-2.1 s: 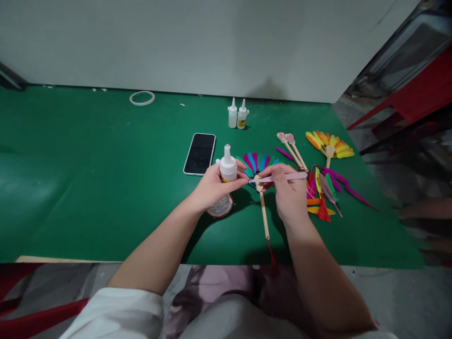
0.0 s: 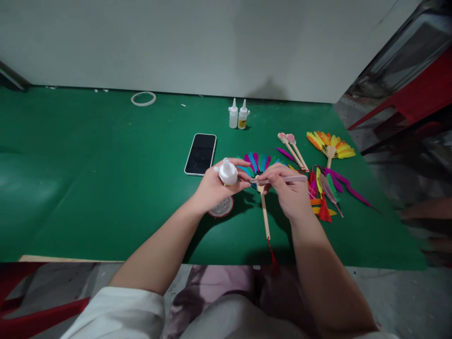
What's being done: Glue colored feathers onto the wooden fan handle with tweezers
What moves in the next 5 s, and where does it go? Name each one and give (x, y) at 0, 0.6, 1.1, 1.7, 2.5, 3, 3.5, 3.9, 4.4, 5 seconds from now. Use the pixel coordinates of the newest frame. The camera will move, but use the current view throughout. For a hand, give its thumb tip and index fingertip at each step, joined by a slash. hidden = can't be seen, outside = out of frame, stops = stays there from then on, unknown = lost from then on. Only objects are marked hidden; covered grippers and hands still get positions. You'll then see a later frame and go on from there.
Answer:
white glue bottle with yellow label: (228, 174) (220, 168) (223, 171) (224, 171) (209, 162) (195, 157) (198, 161) (200, 161) stops
pink tweezers: (281, 180) (288, 177) (291, 177) (279, 178) (283, 184) (248, 197) (241, 204) (235, 207) (231, 212) (230, 212)
left hand: (251, 187)/(247, 167) (247, 182)/(241, 166) (248, 182)/(242, 163) (248, 182)/(244, 163) (233, 174)/(228, 161) (216, 167)/(211, 156) (220, 174)/(214, 162) (220, 173)/(217, 157) stops
right hand: (267, 173)/(259, 181) (275, 167)/(264, 177) (277, 166)/(264, 182) (264, 172)/(254, 179) (291, 164)/(260, 182) (235, 199)/(231, 197) (229, 206)/(224, 201) (224, 209)/(219, 207) (222, 212)/(215, 213) (221, 212)/(215, 213)

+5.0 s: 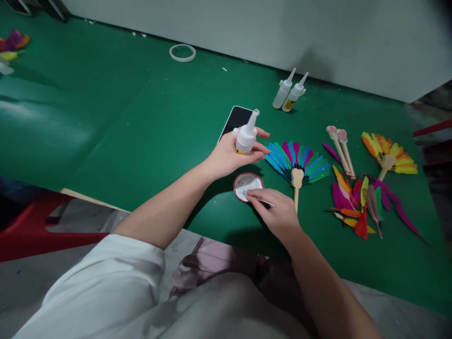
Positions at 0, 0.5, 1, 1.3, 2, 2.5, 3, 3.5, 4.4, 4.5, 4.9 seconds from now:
white glue bottle with yellow label: (246, 137) (246, 137) (248, 139) (248, 138) (254, 150) (256, 160) (254, 161) (259, 177) (259, 182) stops
pink tweezers: (261, 200) (259, 200) (259, 199) (261, 199) (290, 187) (298, 187) (312, 187) (363, 209) (356, 210) stops
left hand: (266, 157)/(268, 138) (266, 158)/(267, 140) (265, 158)/(267, 140) (266, 158)/(267, 141) (267, 173)/(271, 158) (265, 181)/(273, 166) (264, 183)/(270, 167) (270, 199)/(276, 182) (270, 202)/(273, 187) stops
right hand: (251, 197)/(244, 196) (250, 197)/(243, 197) (250, 198)/(243, 197) (253, 196)/(246, 196) (274, 184)/(272, 181) (281, 182)/(280, 178) (293, 180)/(293, 176) (323, 195)/(335, 191) (320, 198)/(328, 195) stops

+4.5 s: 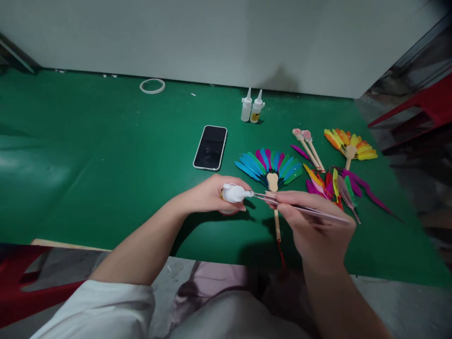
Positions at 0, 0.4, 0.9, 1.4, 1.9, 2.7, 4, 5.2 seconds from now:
white glue bottle with yellow label: (234, 194) (235, 194) (235, 193) (235, 194) (233, 192) (225, 170) (213, 154) (215, 154)
pink tweezers: (302, 208) (303, 207) (301, 210) (304, 208) (306, 204) (413, 150) (313, 169) (309, 165)
left hand: (246, 212)/(249, 196) (246, 212)/(249, 197) (246, 209)/(250, 195) (245, 211)/(249, 197) (245, 209)/(250, 195) (239, 182)/(239, 166) (225, 162)/(224, 151) (227, 163)/(224, 152)
right hand: (277, 202)/(277, 199) (277, 201)/(277, 197) (275, 204)/(274, 201) (278, 201)/(279, 196) (278, 201)/(279, 195) (377, 140)/(381, 138) (300, 163)/(296, 166) (298, 165)/(309, 148)

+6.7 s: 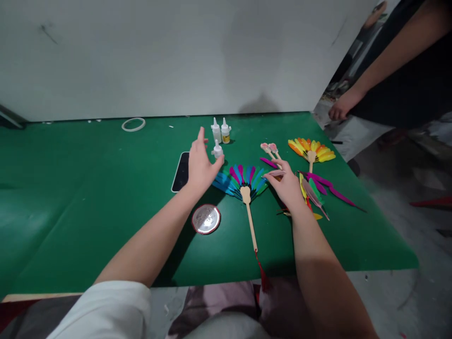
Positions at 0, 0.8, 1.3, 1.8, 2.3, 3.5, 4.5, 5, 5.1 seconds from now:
pink tweezers: (275, 173) (275, 173) (275, 172) (275, 173) (276, 172) (276, 172) (276, 172) (288, 168) (288, 168)
left hand: (226, 160)/(208, 130) (255, 172)/(260, 173) (252, 174)/(262, 175) stops
right hand: (266, 174)/(270, 160) (266, 175)/(271, 160) (266, 174)/(269, 159) (267, 175)/(269, 159) (267, 174)/(270, 160) (267, 175)/(270, 159) (267, 175)/(271, 159) (277, 167)/(286, 153) (277, 166)/(284, 154)

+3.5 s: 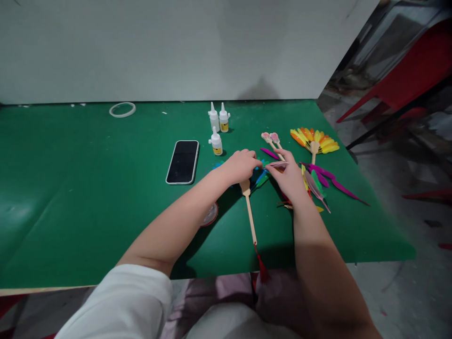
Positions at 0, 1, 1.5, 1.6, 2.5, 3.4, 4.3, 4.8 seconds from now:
pink tweezers: (278, 164) (277, 163) (291, 160) (291, 159) (290, 160) (279, 163) stops
left hand: (251, 167)/(261, 168) (251, 167)/(262, 169) (252, 166)/(260, 168) (251, 165)/(259, 168) (257, 159)/(266, 160) (249, 169)/(258, 173) (252, 182)/(240, 179) (194, 172)/(190, 176)
right hand: (268, 167)/(272, 150) (268, 166)/(273, 150) (279, 158)/(290, 143) (280, 157)/(288, 144) (279, 158)/(281, 152) (269, 162)/(266, 163) (273, 159)/(270, 162) (272, 161)/(271, 163)

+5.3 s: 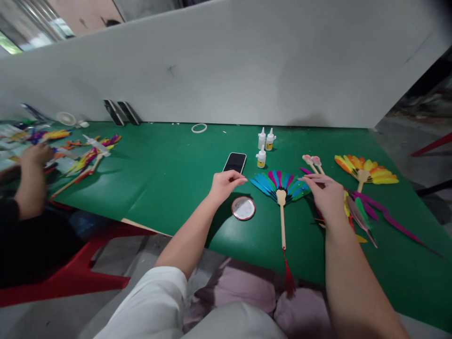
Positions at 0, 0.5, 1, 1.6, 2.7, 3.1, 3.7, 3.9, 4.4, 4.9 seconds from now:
white glue bottle with yellow label: (261, 158) (261, 158) (261, 158) (261, 158) (225, 172) (232, 172) stops
pink tweezers: (316, 180) (311, 182) (321, 184) (373, 186) (268, 197) (262, 198) (258, 203) (258, 203) (260, 202) (255, 211)
left hand: (247, 179)/(244, 181) (244, 182)/(241, 181) (251, 178)/(244, 179) (256, 173)/(249, 175) (235, 174)/(229, 171) (239, 175)/(234, 171) stops
right hand: (304, 178)/(303, 178) (298, 181)/(295, 183) (310, 182)/(306, 185) (353, 182)/(349, 182) (258, 200)/(254, 198) (256, 199)/(251, 197) (252, 203)/(248, 202) (252, 204)/(248, 203) (254, 203)/(249, 200) (249, 211)/(243, 212)

